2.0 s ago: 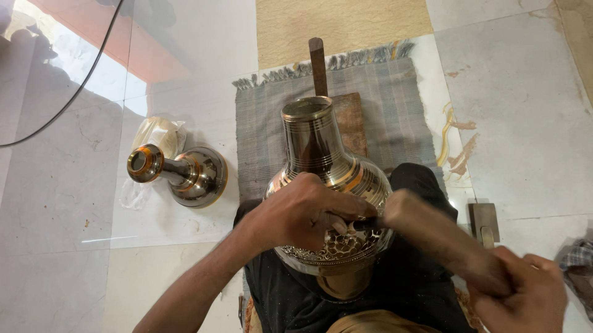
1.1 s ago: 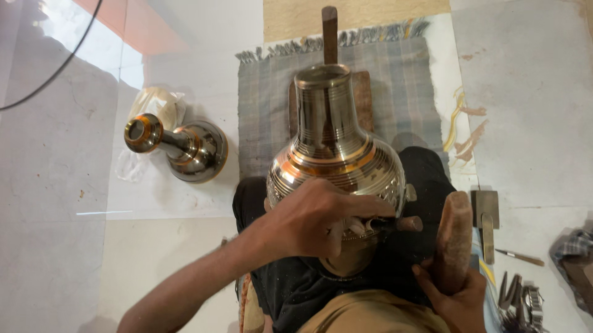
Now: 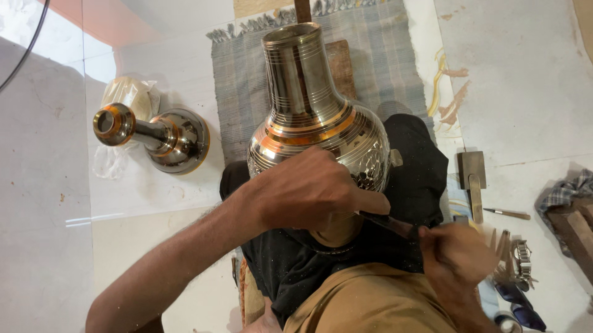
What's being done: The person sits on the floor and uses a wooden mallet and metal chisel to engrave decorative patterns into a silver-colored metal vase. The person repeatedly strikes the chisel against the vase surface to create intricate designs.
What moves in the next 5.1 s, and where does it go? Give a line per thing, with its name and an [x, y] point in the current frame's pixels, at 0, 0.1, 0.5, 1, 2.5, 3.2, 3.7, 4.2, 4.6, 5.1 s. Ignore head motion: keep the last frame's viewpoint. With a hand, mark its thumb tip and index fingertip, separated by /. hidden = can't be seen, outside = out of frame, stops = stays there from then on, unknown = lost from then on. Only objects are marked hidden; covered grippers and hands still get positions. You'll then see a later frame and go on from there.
wooden mallet stick: [461, 254] [452, 262] [432, 197] [433, 211] [431, 213] [531, 249] [426, 232] [414, 197] [404, 203] [460, 197]
metal chisel: [387, 222] [386, 227] [378, 192] hidden [363, 203] [389, 206] [384, 217] [363, 193] [367, 195] [372, 197]
left hand: [340, 201]/[390, 206] [337, 201]/[386, 203] [336, 201]/[369, 178] [332, 205]/[371, 191] [338, 198]/[384, 193] [357, 198]/[388, 187] [349, 205]/[383, 200] [336, 209]/[355, 178] [340, 221]/[346, 191] [346, 223]/[357, 188]
right hand: [427, 231]/[435, 237] [417, 242]/[417, 233] [422, 237]/[432, 224] [444, 236]/[447, 219] [443, 241]/[448, 222] [445, 226]/[463, 225] [411, 237]/[425, 236] [411, 226]/[423, 219] [446, 226]/[451, 192] [432, 222]/[447, 203]

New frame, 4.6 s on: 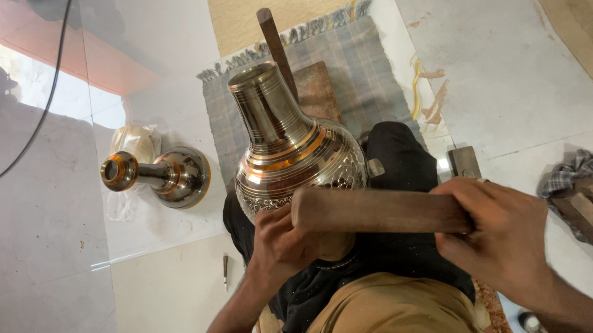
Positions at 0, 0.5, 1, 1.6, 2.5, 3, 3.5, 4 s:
wooden mallet stick: [394, 212] [441, 201] [396, 205] [396, 211] [388, 214] [415, 217] [384, 195] [371, 205]
left hand: [330, 237]/[328, 209] [332, 239]/[335, 205] [331, 235]/[337, 203] [320, 214]/[325, 197] [313, 224]/[322, 208] [322, 231]/[330, 210] [305, 219]/[311, 196] [319, 232]/[308, 218]
right hand: [438, 230]/[437, 195] [418, 228]/[430, 208] [431, 234]/[431, 199] [428, 240]/[427, 213] [437, 232]/[436, 202] [429, 237]/[427, 209] [423, 217]/[421, 190] [417, 209]/[414, 182]

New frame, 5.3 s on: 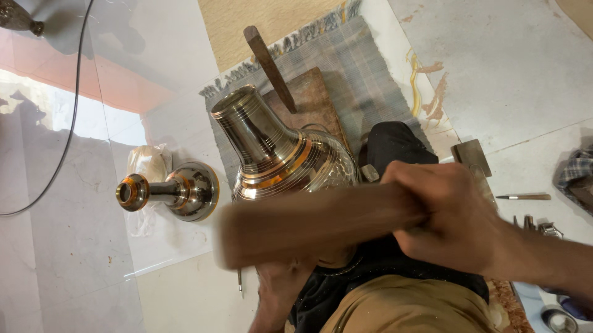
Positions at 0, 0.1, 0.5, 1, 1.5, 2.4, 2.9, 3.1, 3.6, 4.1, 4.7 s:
wooden mallet stick: [343, 220] [342, 213] [347, 213] [352, 214] [334, 214] [418, 154] [338, 195] [328, 204] [311, 231] [310, 219] [299, 234]
metal chisel: hidden hidden hidden hidden hidden [272, 226] [296, 229] [288, 239] hidden hidden hidden
left hand: [311, 240]/[303, 224] [313, 243]/[300, 223] [298, 237]/[301, 224] [297, 233]/[296, 226] [303, 239]/[299, 232] [290, 231]/[279, 221] [294, 227]/[283, 215] [293, 231]/[283, 227] [298, 234]/[291, 237] [300, 234]/[293, 235] [297, 232]/[291, 230]
right hand: [399, 232]/[395, 205] [402, 214]/[393, 186] [404, 224]/[394, 190] [398, 220]/[381, 181] [400, 209]/[386, 187] [399, 213]/[409, 203] [375, 226]/[370, 188] [382, 216]/[359, 175] [373, 231]/[351, 196] [366, 223]/[345, 171] [376, 232]/[345, 194]

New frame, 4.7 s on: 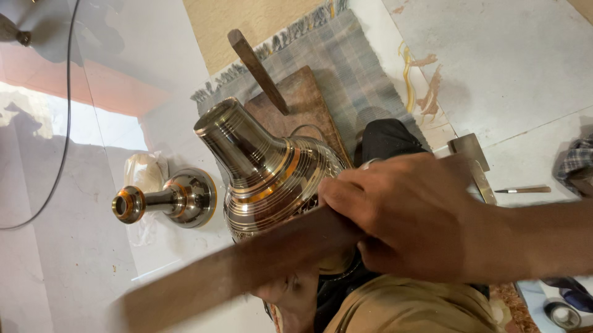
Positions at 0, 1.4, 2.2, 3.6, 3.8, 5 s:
wooden mallet stick: [287, 248] [309, 233] [300, 222] [286, 245] [287, 244] [271, 249]
left hand: [290, 239]/[284, 238] [291, 238]/[287, 236] [291, 245]/[293, 235] [301, 235]/[291, 224] [301, 235]/[289, 224] [299, 228]/[277, 224]
right hand: [366, 240]/[332, 204] [394, 240]/[362, 189] [398, 221]/[371, 187] [346, 232]/[330, 196] [351, 235]/[335, 200] [346, 233]/[310, 183]

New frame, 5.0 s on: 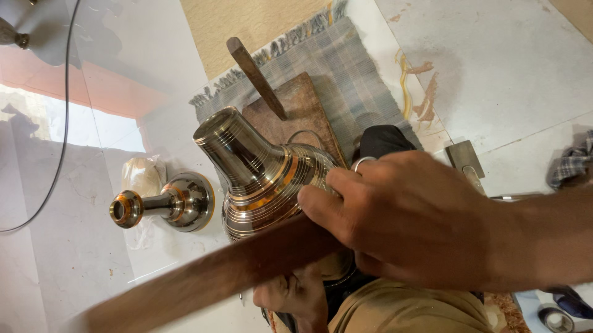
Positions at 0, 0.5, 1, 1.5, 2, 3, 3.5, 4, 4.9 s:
wooden mallet stick: [264, 257] [281, 224] [261, 284] [271, 263] [277, 254] [274, 265] [248, 292] [274, 263] [341, 179]
metal chisel: hidden [239, 260] hidden hidden hidden hidden hidden hidden [292, 233]
left hand: [293, 234]/[271, 230] [281, 240]/[256, 237] [309, 238]/[275, 232] [314, 239]/[274, 232] [323, 246]/[276, 231] [287, 258]/[270, 236] [295, 252]/[275, 240] [299, 246]/[281, 239] [282, 250]/[279, 222]
right hand: [337, 241]/[302, 193] [367, 227]/[331, 195] [352, 236]/[335, 217] [337, 236]/[323, 212] [361, 242]/[337, 209] [333, 237]/[344, 229] [321, 263]/[327, 238] [338, 251]/[339, 227] [374, 231]/[386, 213]

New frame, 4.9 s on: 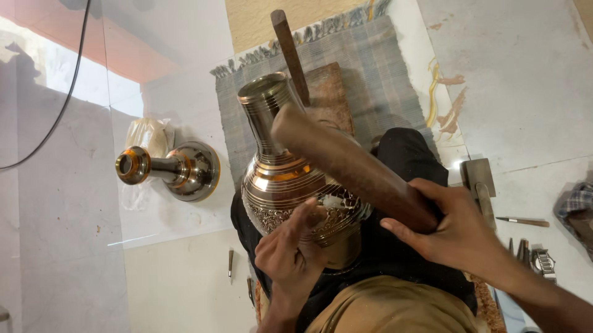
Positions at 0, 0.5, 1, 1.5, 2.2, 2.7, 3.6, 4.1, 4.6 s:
wooden mallet stick: [361, 173] [352, 212] [329, 209] [345, 207] [364, 203] [373, 203] [393, 195] [385, 195] [400, 178]
metal chisel: [313, 215] hidden hidden hidden hidden hidden hidden hidden [289, 212]
left hand: [299, 231]/[303, 201] [305, 230]/[308, 227] [305, 227]/[308, 219] [311, 235]/[312, 223] [315, 239]/[318, 225] [315, 242]/[317, 225] [314, 245]/[330, 218] [305, 232]/[318, 206] [300, 215]/[298, 202]
right hand: [387, 228]/[401, 212] [429, 226]/[413, 188] [425, 229]/[412, 189] [436, 230]/[422, 193] [439, 231]/[428, 191] [439, 235]/[437, 192] [456, 234]/[456, 196] [462, 222]/[453, 196] [420, 229]/[417, 206]

